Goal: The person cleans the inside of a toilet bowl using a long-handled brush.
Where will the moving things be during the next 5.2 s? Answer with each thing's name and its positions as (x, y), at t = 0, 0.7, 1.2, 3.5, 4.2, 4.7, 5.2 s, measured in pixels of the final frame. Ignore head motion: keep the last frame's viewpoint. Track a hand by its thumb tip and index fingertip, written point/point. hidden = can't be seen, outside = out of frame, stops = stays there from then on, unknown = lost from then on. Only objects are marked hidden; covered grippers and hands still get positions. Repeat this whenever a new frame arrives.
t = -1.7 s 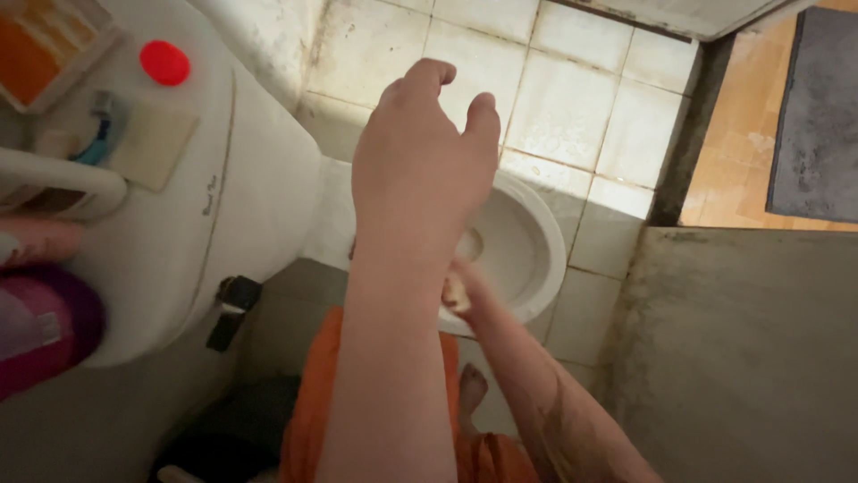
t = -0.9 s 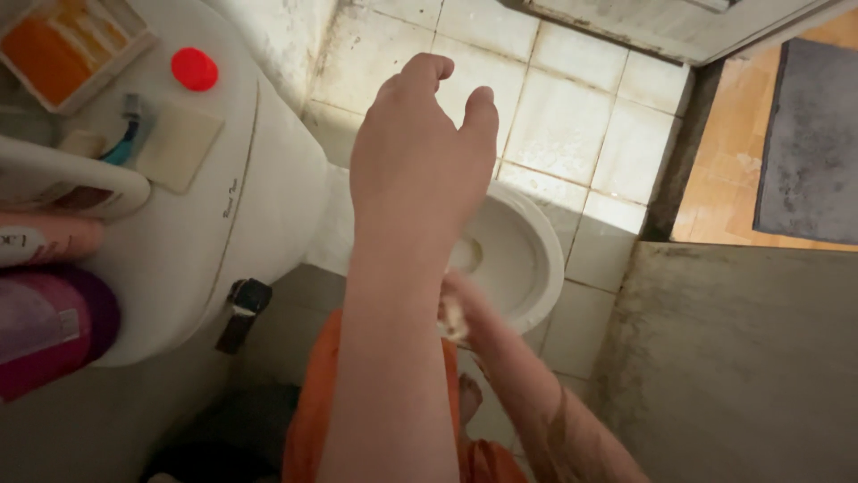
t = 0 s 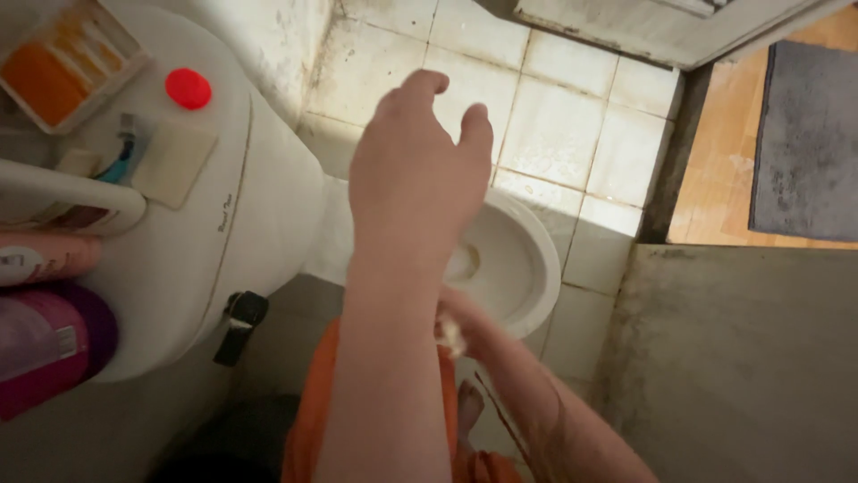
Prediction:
cream long-handled toilet brush: (449, 333) (475, 290) (461, 304) (446, 309) (538, 265) (539, 270) (518, 261)
left hand: (473, 112)/(435, 83) (520, 149)/(484, 120) (523, 147)/(485, 120) (506, 138)/(469, 108) (500, 141)/(462, 113) (503, 139)/(465, 111) (497, 136)/(459, 108)
right hand: (431, 294)/(432, 297) (468, 251)/(470, 253) (453, 262)/(454, 263) (444, 258)/(432, 254) (550, 270)/(530, 256) (539, 268)/(524, 258) (520, 263)/(506, 254)

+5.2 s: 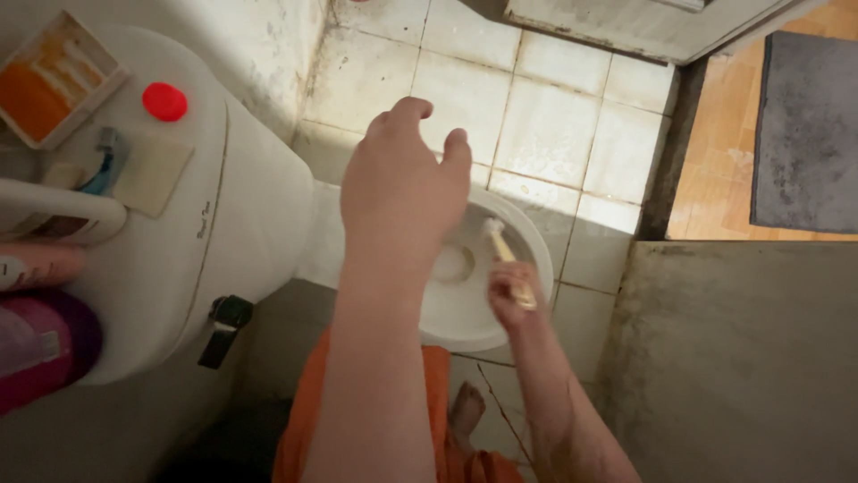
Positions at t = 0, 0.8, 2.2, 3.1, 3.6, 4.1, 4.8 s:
cream long-handled toilet brush: (507, 259) (460, 292) (458, 288) (428, 300) (430, 331) (498, 254) (479, 330)
left hand: (456, 137)/(421, 110) (448, 135)/(413, 109) (461, 124)/(425, 98) (449, 114)/(416, 90) (451, 114)/(416, 87) (437, 113)/(402, 87) (433, 116)/(398, 91)
right hand: (509, 261)/(495, 252) (438, 289)/(432, 293) (424, 264)/(415, 256) (439, 254)/(432, 251) (412, 315)/(406, 316) (501, 244)/(496, 246) (496, 359)/(492, 341)

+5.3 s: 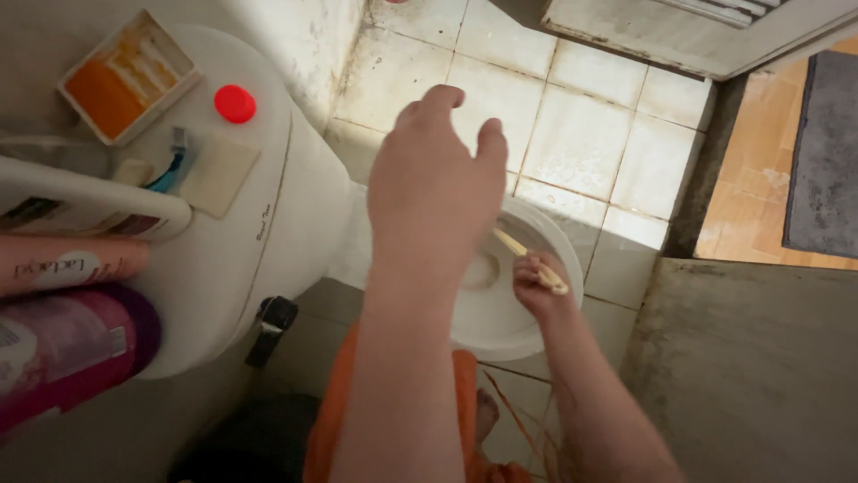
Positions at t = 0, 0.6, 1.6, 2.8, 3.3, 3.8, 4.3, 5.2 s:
cream long-handled toilet brush: (523, 254) (510, 343) (517, 343) (521, 316) (523, 247) (479, 338) (545, 239) (542, 245)
left hand: (490, 127)/(451, 99) (493, 128)/(455, 99) (492, 125)/(451, 97) (497, 159)/(459, 132) (505, 158)/(466, 130) (501, 156)/(464, 128) (500, 151)/(460, 121) (496, 138)/(455, 113)
right hand: (520, 253)/(525, 257) (537, 381)/(519, 349) (523, 384)/(525, 361) (539, 338)/(530, 327) (499, 235)/(493, 228) (489, 363)/(483, 333) (535, 247)/(529, 233) (573, 276)/(551, 249)

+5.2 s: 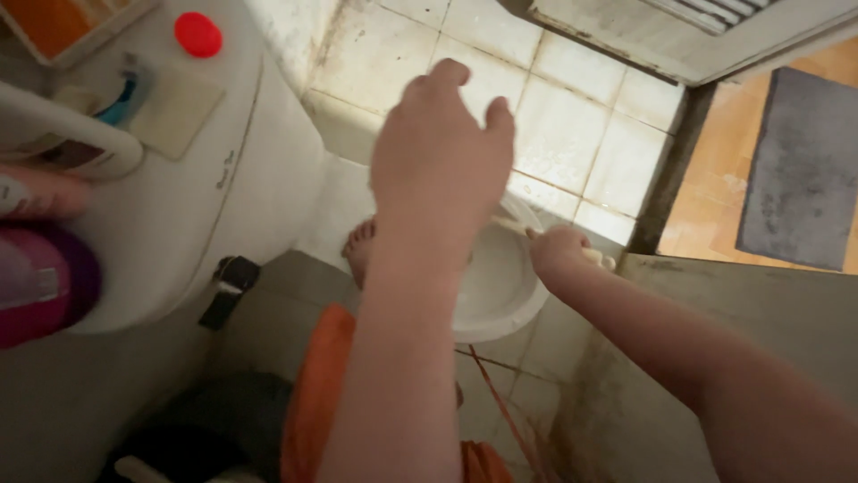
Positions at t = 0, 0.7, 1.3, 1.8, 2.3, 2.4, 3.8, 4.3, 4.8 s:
cream long-handled toilet brush: (528, 232) (510, 313) (455, 323) (448, 305) (481, 316) (496, 308) (457, 334) (456, 320) (456, 331)
left hand: (498, 98)/(457, 71) (503, 101)/(463, 74) (503, 100)/(460, 69) (514, 108)/(475, 77) (514, 108)/(473, 76) (514, 105)/(474, 73) (507, 95)/(468, 66) (505, 102)/(467, 73) (512, 90)/(471, 58)
right hand: (557, 265)/(537, 237) (519, 331)/(508, 321) (468, 342)/(463, 332) (447, 317)/(447, 297) (502, 338)/(486, 327) (491, 358)/(488, 356) (466, 349)/(469, 353) (470, 340)/(461, 322) (469, 359)/(459, 338)

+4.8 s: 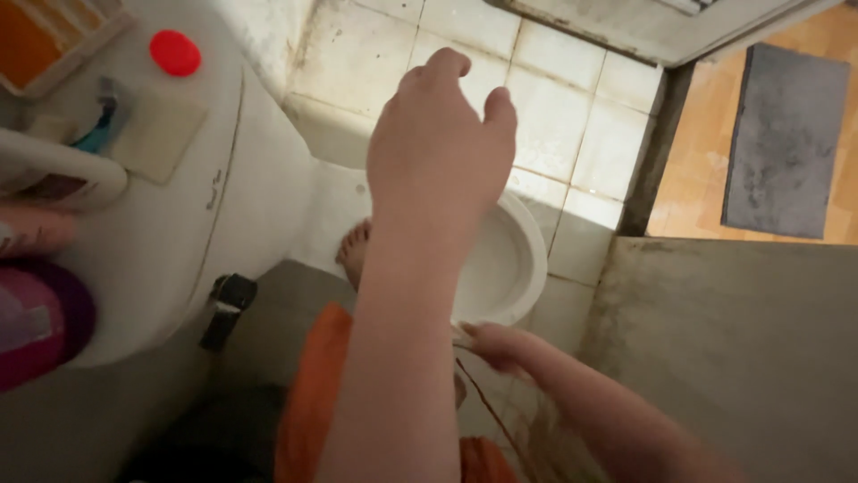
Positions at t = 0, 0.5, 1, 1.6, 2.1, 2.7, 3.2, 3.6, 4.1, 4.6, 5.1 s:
cream long-handled toilet brush: (460, 329) (502, 221) (460, 327) (451, 300) hidden hidden (446, 306) (450, 301) (449, 310) (448, 319) (447, 328)
left hand: (498, 93)/(456, 63) (494, 90)/(451, 62) (495, 91)/(454, 64) (484, 83)/(440, 55) (484, 88)/(443, 61) (490, 92)/(448, 64) (486, 91)/(442, 62) (479, 98)/(436, 68) (486, 98)/(445, 72) (504, 111)/(463, 83) (477, 124)/(435, 94)
right hand: (475, 356)/(464, 336) (514, 239)/(495, 219) (436, 306)/(428, 314) (430, 268)/(419, 273) (403, 295)/(401, 307) (408, 225)/(394, 226) (415, 278)/(408, 274) (423, 269)/(416, 257) (421, 259)/(413, 254) (411, 286)/(403, 281) (428, 319)/(420, 313)

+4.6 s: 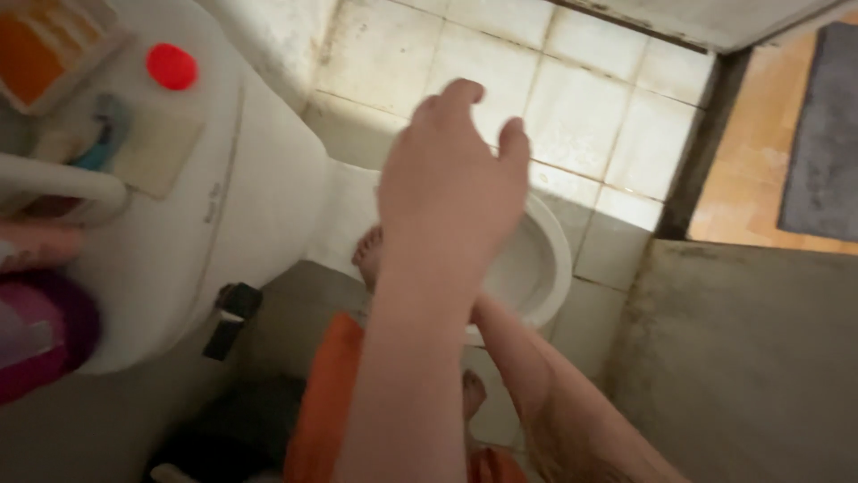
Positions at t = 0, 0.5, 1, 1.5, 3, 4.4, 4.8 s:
cream long-handled toilet brush: (455, 325) (454, 334) (464, 342) (466, 325) (509, 312) (554, 270) (492, 276)
left hand: (511, 123)/(470, 91) (482, 135)/(439, 102) (492, 165)/(451, 132) (491, 235)/(455, 195) (480, 240)/(442, 210) (445, 203)/(406, 173) (464, 197)/(425, 164)
right hand: (419, 290)/(411, 284) (434, 324)/(427, 317) (437, 326)/(428, 320) (456, 313)/(452, 311) (525, 354)/(516, 323) (578, 301)/(563, 271) (502, 287)/(497, 287)

